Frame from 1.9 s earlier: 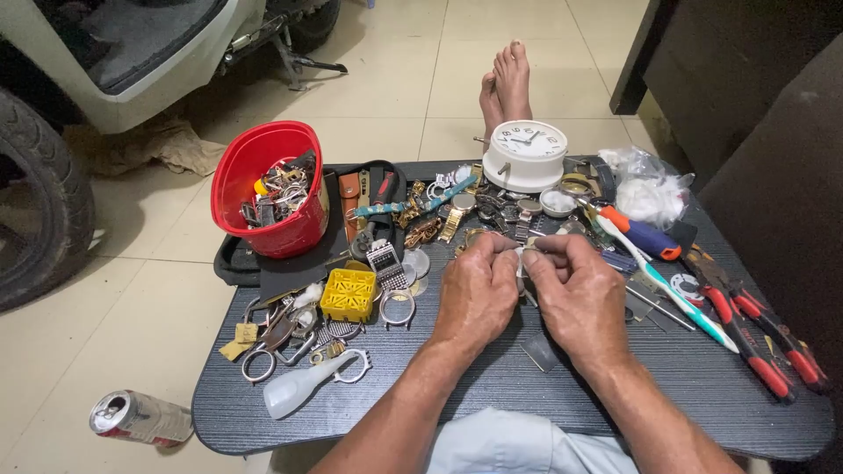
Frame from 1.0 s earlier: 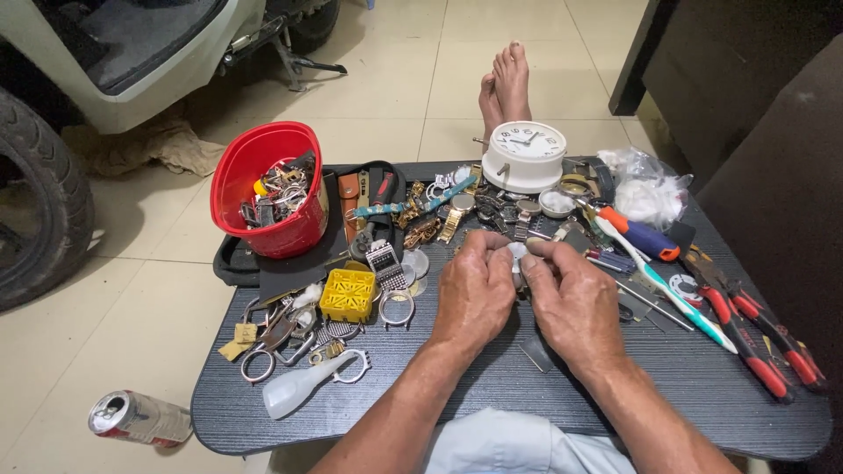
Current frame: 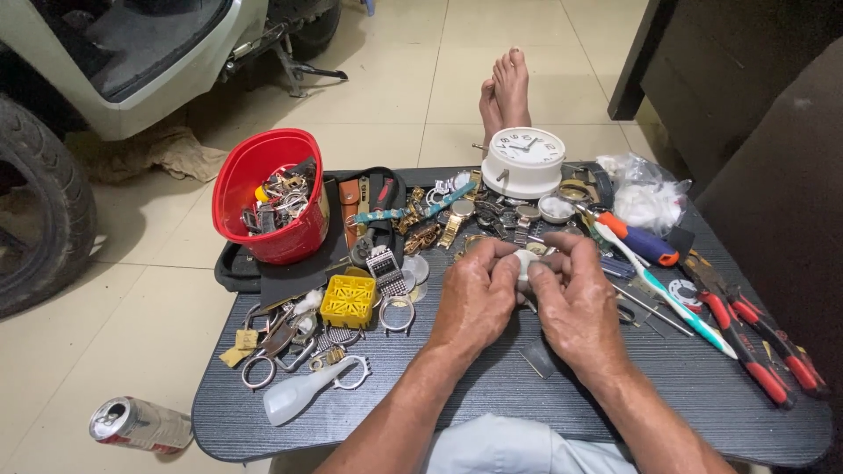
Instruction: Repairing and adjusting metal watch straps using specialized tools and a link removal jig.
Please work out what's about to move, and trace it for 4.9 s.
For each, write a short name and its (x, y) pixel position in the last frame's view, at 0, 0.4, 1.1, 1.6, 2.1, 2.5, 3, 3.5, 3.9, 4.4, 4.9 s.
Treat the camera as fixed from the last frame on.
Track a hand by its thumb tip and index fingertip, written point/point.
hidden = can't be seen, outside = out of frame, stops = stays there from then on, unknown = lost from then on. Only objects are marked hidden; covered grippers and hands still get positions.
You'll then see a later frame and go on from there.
silvery round watch dial: (524, 265) (528, 270) (523, 264) (528, 265) (528, 260) (524, 261) (535, 256) (527, 266) (531, 277) (537, 280) (528, 271)
left hand: (509, 262)/(520, 255) (513, 265)/(526, 263) (509, 263)/(514, 257) (514, 269)/(516, 262) (513, 263)/(515, 260) (511, 262)/(516, 258) (516, 264)/(529, 274) (512, 263)/(522, 258) (525, 276)/(529, 276) (527, 281)/(538, 269) (509, 270)/(520, 266)
right hand: (540, 268)/(548, 237) (537, 269)/(553, 236) (542, 261)/(555, 241) (550, 259)/(552, 251) (537, 263)/(550, 243) (535, 264)/(550, 241) (546, 261)/(560, 240) (542, 265)/(551, 247) (542, 261)/(551, 251) (549, 259)/(561, 247) (540, 263)/(553, 243)

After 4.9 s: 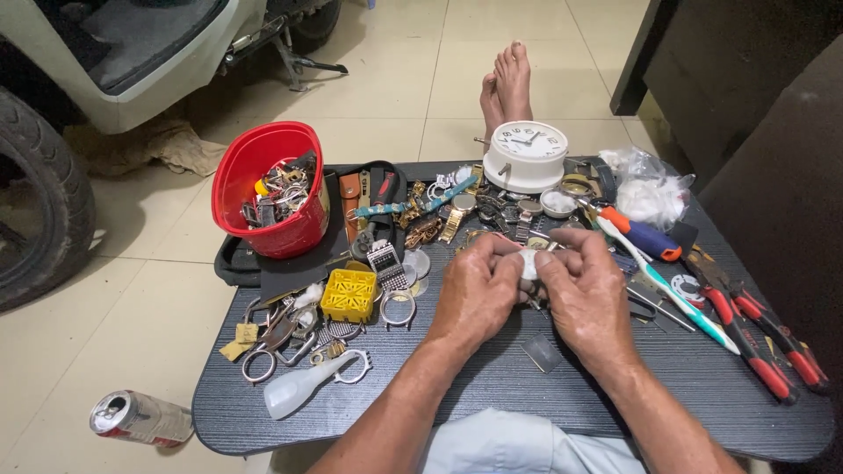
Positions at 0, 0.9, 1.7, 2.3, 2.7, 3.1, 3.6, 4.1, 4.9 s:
silvery round watch dial: (529, 263) (519, 249) (525, 259) (528, 260) (528, 258) (523, 261) (530, 261) (532, 268) (529, 275)
left hand: (510, 263)/(521, 259) (506, 256)/(508, 248) (510, 261)/(517, 264) (512, 262)/(519, 268) (512, 262)/(519, 267) (506, 262)/(515, 264) (515, 255)/(525, 257) (523, 261)/(534, 259) (519, 265)/(519, 240)
right hand: (542, 255)/(554, 235) (538, 256)/(539, 245) (534, 269)/(545, 238) (539, 264)/(550, 241) (541, 262)/(545, 236) (543, 257)/(542, 244) (553, 250)/(559, 237) (545, 254)/(541, 240) (535, 265)/(541, 239)

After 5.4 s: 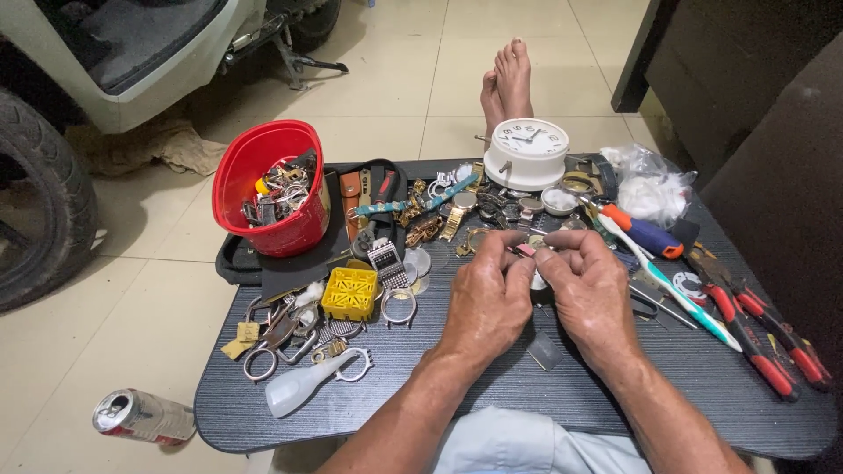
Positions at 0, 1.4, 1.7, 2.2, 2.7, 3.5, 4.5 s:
gold-rimmed watch case: (537, 282) (484, 245) (485, 243) (481, 239) (484, 244) (500, 265) (507, 266)
silvery round watch dial: (537, 278) (559, 248) (556, 251) (544, 254) (546, 254) (508, 266) (507, 268)
left hand: (522, 264)/(522, 239) (479, 255)/(479, 245) (478, 252)/(483, 247) (475, 244)/(484, 247) (476, 250)/(485, 253) (481, 259)/(489, 244) (497, 271)/(510, 247)
right hand: (546, 256)/(549, 242) (574, 248)/(577, 233) (569, 252)/(574, 236) (554, 254)/(558, 240) (560, 255)/(562, 239) (522, 269)/(525, 255) (517, 269)/(526, 255)

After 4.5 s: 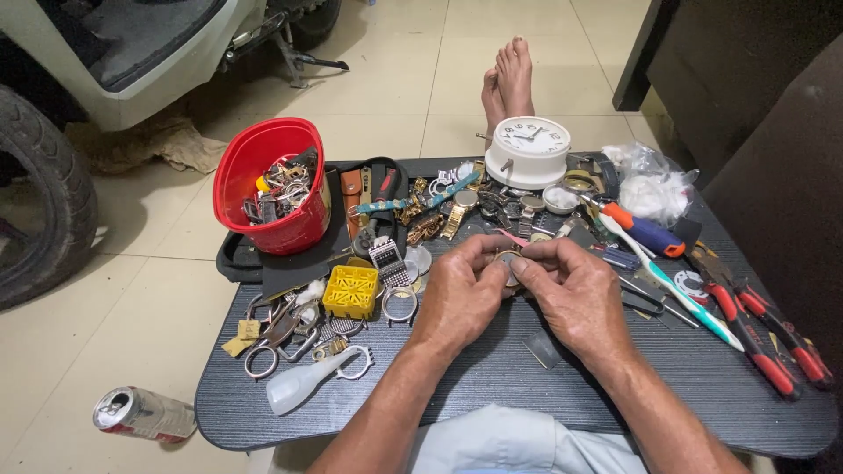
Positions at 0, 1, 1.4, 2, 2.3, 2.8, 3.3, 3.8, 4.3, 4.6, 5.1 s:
gold-rimmed watch case: (507, 265) (489, 255) (492, 255) (499, 257) (501, 260) (497, 262) (488, 259) (489, 259) (493, 261) (494, 260) (503, 267)
silvery round watch dial: (507, 266) (489, 255) (492, 255) hidden hidden hidden hidden hidden hidden hidden hidden
left hand: (498, 269)/(510, 246) (477, 259)/(481, 239) (471, 252)/(483, 241) (482, 256)/(503, 249) (494, 263)/(504, 251) (491, 264)/(499, 254) (483, 258)/(486, 243) (478, 257)/(482, 244) (482, 254)/(486, 241) (480, 244)/(486, 241) (481, 268)/(504, 246)
right hand: (517, 267)/(527, 253) (526, 269)/(531, 253) (525, 269)/(527, 259) (508, 273)/(506, 258) (503, 275)/(508, 261) (513, 275)/(511, 256) (548, 254)/(546, 244) (562, 264)/(561, 259) (555, 270)/(569, 274) (555, 273)/(560, 276) (518, 266)/(523, 254)

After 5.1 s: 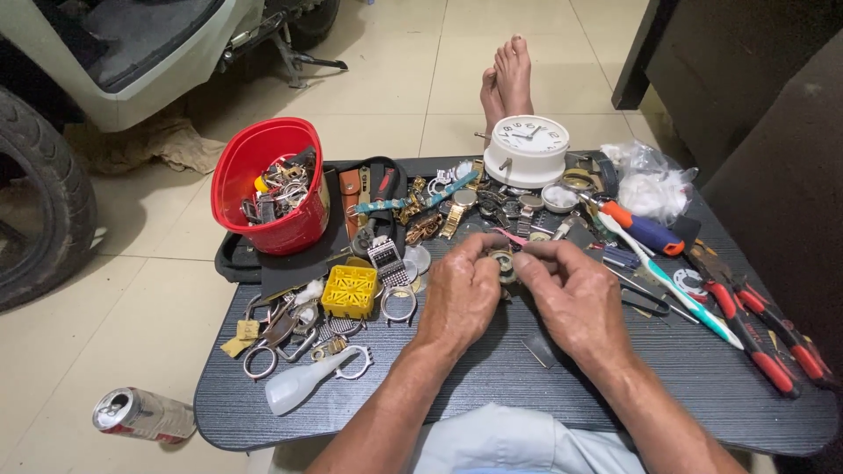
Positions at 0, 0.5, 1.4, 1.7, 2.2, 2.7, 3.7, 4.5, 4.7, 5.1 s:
gold-rimmed watch case: (502, 265) (505, 267) (499, 265) (499, 267) (439, 264) (401, 271) (389, 272) (424, 263) (450, 262) (461, 263)
pale grey round watch dial: hidden hidden hidden hidden hidden hidden hidden (470, 245) (479, 245) (485, 255)
left hand: (480, 266)/(502, 244) (485, 264)/(510, 253) (497, 275)/(501, 247) (500, 275)/(505, 251) (433, 261)/(433, 239) (395, 271)/(391, 247) (380, 273)/(375, 254) (421, 263)/(414, 245) (451, 263)/(444, 245) (455, 260)/(454, 244)
right hand: (517, 263)/(522, 252) (511, 270)/(511, 255) (519, 271)/(515, 256) (519, 277)/(513, 260) (468, 256)/(459, 247) (424, 282)/(415, 266) (422, 292)/(415, 274) (481, 251)/(477, 229) (492, 255)/(486, 231) (485, 272)/(492, 253)

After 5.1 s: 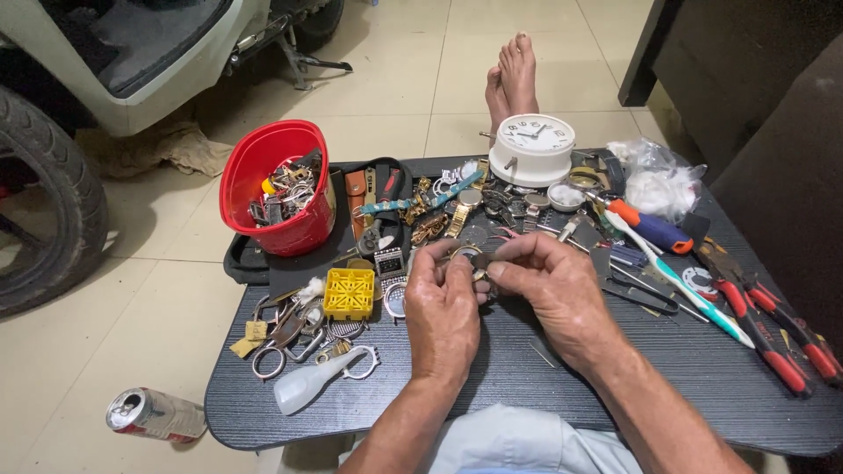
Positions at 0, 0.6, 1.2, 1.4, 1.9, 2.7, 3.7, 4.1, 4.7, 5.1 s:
gold-rimmed watch case: (465, 263) (462, 264) (474, 267) (475, 267) (474, 267) (478, 265) (477, 266) (478, 265) (479, 268) (482, 275)
pale grey round watch dial: (489, 255) (489, 255) (479, 265) (480, 265) (478, 266) (499, 254) (496, 254) (500, 251) (499, 252) (511, 247)
left hand: (458, 260)/(458, 245) (455, 261)/(459, 246) (456, 260)/(473, 250) (456, 260)/(475, 249) (462, 266)/(473, 249) (463, 270)/(468, 246) (473, 274)/(472, 249) (475, 271)/(470, 246) (474, 271)/(471, 251) (477, 271)/(479, 256)
right hand: (489, 272)/(496, 253) (496, 264)/(501, 251) (482, 264)/(491, 251) (482, 261)/(495, 248) (484, 265)/(493, 250) (514, 251)/(507, 234) (507, 255)/(504, 238) (512, 251)/(511, 237) (511, 252)/(512, 237) (526, 249)/(526, 233)

